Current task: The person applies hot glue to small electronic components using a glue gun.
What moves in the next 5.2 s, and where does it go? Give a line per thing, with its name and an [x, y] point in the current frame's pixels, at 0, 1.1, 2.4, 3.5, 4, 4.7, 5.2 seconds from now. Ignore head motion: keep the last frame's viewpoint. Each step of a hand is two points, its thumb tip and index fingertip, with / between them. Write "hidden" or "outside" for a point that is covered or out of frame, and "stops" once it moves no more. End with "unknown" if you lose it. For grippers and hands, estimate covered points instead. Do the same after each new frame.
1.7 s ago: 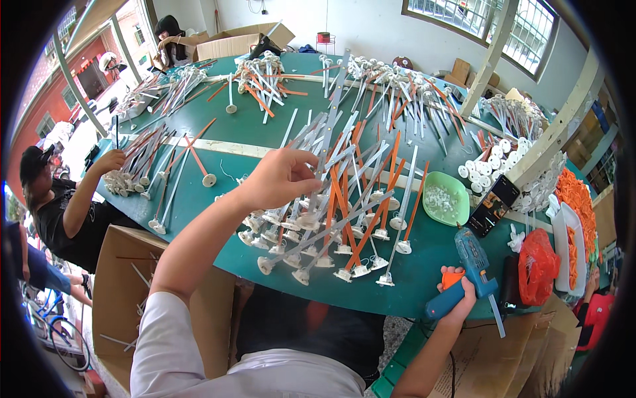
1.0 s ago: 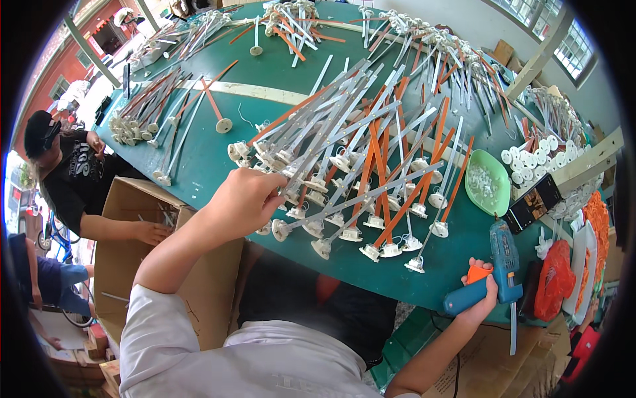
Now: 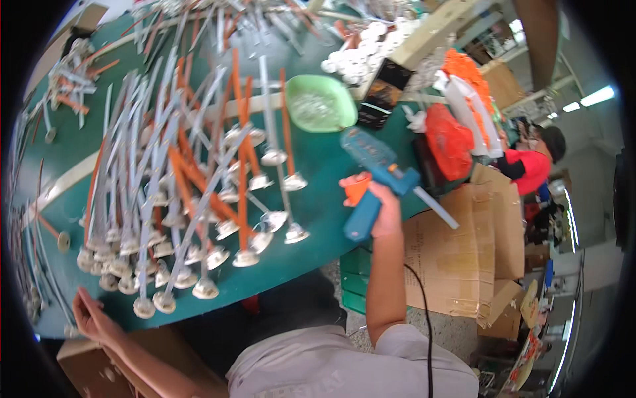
blue hot glue gun: [383, 174] [403, 165] [385, 169] stops
left hand: [82, 289]/[83, 286] [198, 296]/[167, 292] [90, 278]/[90, 274] unknown
right hand: [374, 183]/[362, 176] [398, 171]/[385, 165] [372, 179]/[364, 175] [372, 177]/[365, 173] [375, 181]/[366, 176] stops

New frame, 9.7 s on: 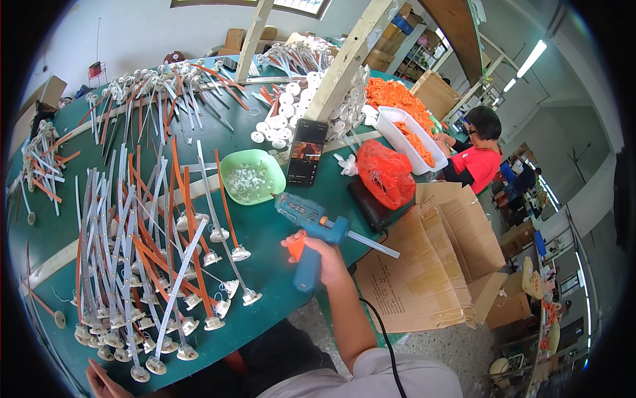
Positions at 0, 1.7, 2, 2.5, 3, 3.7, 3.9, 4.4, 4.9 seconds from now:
blue hot glue gun: [315, 224] [314, 224] [316, 226] [358, 227] [356, 223] stops
right hand: [307, 238]/[299, 236] [307, 237]/[299, 235] [309, 246]/[300, 234] [341, 241]/[334, 210] [317, 249]/[319, 217] [330, 245]/[322, 217] [332, 243]/[323, 219] [331, 247]/[326, 218] [326, 253]/[330, 213]

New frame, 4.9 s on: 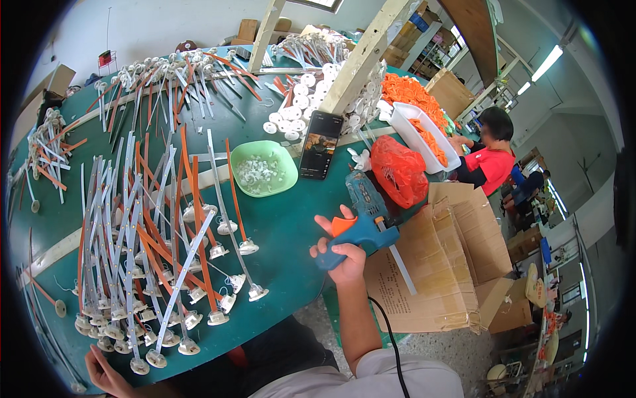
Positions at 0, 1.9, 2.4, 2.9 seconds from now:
blue hot glue gun: [370, 219] [357, 213] stops
right hand: [336, 250]/[342, 208] [330, 245]/[328, 221] [338, 245]/[337, 223] [335, 242]/[333, 221]

